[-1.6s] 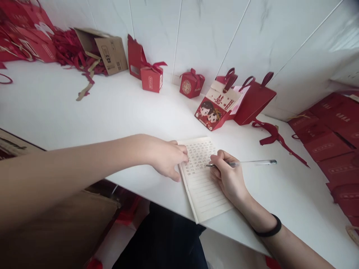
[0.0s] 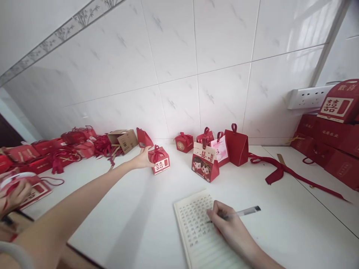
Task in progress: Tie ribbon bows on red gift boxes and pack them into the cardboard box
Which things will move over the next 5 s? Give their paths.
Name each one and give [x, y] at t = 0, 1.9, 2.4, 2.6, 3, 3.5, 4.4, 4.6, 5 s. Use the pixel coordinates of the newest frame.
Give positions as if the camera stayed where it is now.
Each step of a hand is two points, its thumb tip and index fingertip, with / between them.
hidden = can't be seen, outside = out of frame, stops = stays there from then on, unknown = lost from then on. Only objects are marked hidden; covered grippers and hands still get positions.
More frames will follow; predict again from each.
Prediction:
clear pen with black cap: [235, 214] hidden hidden hidden hidden [239, 240] [242, 234] [241, 223] [243, 224]

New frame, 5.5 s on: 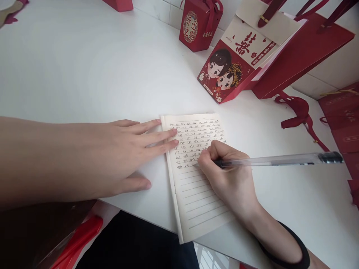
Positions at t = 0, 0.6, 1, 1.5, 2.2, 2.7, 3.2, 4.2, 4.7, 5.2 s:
hexagonal red gift box with gold emblem: [200, 25] [200, 25] [200, 25] [200, 25] [200, 25] [200, 25] [200, 25] [200, 25] [200, 25] [196, 13]
clear pen with black cap: [267, 161] [270, 161] [270, 162] [268, 161] [225, 141] [242, 131] [263, 129] [254, 130] [250, 131] [249, 126]
left hand: [138, 150]/[147, 135] [154, 174]/[170, 147] [151, 183]/[174, 145] [148, 187]/[176, 144] [143, 175]/[162, 138] [141, 172]/[162, 137] [140, 168]/[161, 135] [153, 159]/[170, 138] [161, 111]/[170, 104] [194, 23]/outside
right hand: [206, 152]/[221, 170] [208, 153]/[221, 170] [207, 154]/[221, 170] [227, 132]/[226, 148] [246, 132]/[235, 119] [245, 132]/[240, 143] [259, 129]/[247, 135] unknown

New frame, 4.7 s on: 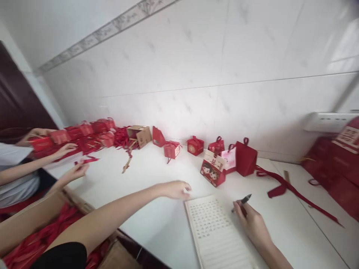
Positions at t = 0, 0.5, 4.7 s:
clear pen with black cap: [242, 203] [242, 200] [259, 213]
left hand: [189, 198]/[192, 192] [196, 148]/[188, 139] unknown
right hand: [236, 205]/[237, 209] [236, 199]/[233, 202] [251, 200]/[245, 200]

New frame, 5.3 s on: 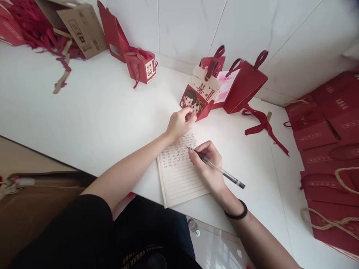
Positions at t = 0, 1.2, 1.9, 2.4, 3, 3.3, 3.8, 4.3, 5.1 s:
square red gift box with ribbon bow: [141, 66] [141, 66] [141, 66] [141, 66] [141, 66] [141, 66] [141, 66] [137, 70] [143, 88]
clear pen with black cap: [216, 167] [213, 169] [214, 163] [214, 163] [219, 157] [229, 151] [218, 146] [220, 138] [223, 125]
left hand: [195, 115]/[191, 122] [201, 121]/[197, 127] [200, 121]/[197, 127] [199, 120]/[198, 127] [201, 121]/[197, 127] [199, 123]/[195, 128] [164, 96]/[166, 97] [143, 70]/[122, 61] [142, 89]/[132, 70]
right hand: [191, 149]/[198, 153] [186, 153]/[195, 161] [189, 156]/[197, 168] [190, 157]/[199, 166] [199, 148]/[209, 159] [214, 133]/[218, 136] [220, 136]/[218, 123] [218, 139]/[208, 131] [223, 140]/[216, 124]

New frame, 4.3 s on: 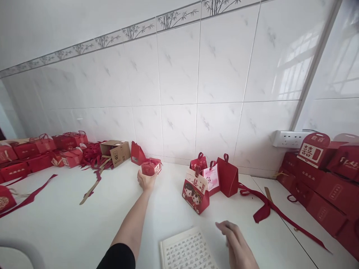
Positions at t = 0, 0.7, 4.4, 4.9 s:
square red gift box with ribbon bow: [151, 167] [155, 181] outside outside
clear pen with black cap: [233, 235] [228, 216] [232, 236] [231, 231]
left hand: [156, 171]/[143, 168] [155, 189]/[149, 175] outside unknown
right hand: [230, 238]/[216, 227] [237, 238]/[222, 217] [227, 244]/[225, 236] [227, 235]/[222, 230]

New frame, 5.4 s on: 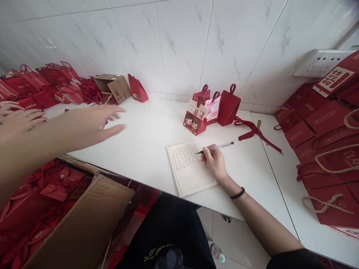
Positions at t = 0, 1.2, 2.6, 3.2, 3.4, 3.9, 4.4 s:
gift box with cartoon couple: [195, 117] [195, 117] [195, 117] [195, 117] [195, 117] [201, 112] [205, 105]
clear pen with black cap: [215, 148] [217, 158] [231, 152] [221, 153] [220, 150] stops
right hand: [204, 147]/[205, 151] [197, 159]/[204, 165] [214, 138]/[213, 144] [207, 141]/[206, 149] [208, 139]/[207, 146] stops

